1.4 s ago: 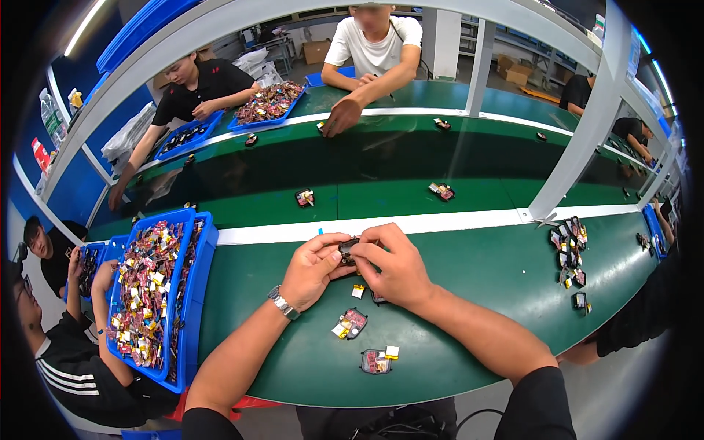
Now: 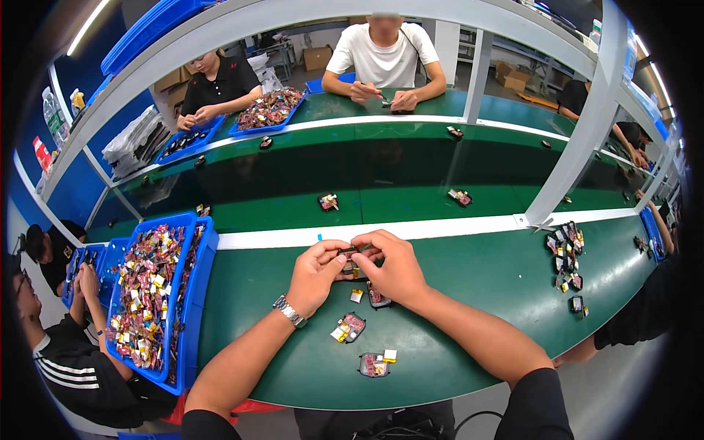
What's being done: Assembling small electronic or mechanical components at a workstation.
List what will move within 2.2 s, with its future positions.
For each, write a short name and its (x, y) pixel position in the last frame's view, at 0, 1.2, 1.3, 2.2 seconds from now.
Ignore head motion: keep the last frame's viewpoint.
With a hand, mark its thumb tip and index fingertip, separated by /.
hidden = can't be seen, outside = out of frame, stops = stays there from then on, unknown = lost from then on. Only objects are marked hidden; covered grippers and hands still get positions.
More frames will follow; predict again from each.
small black electronic module: (353, 262) (487, 196) (484, 194) hidden
black module with pink circuit board and battery: (377, 296) (377, 296) (377, 296) (349, 273)
left hand: (343, 257)/(348, 247) (354, 260)/(359, 250) (357, 258)/(362, 249) (321, 245)/(333, 233)
right hand: (357, 257)/(357, 244) (484, 199)/(492, 184) (486, 198)/(493, 184) (353, 271)/(338, 238)

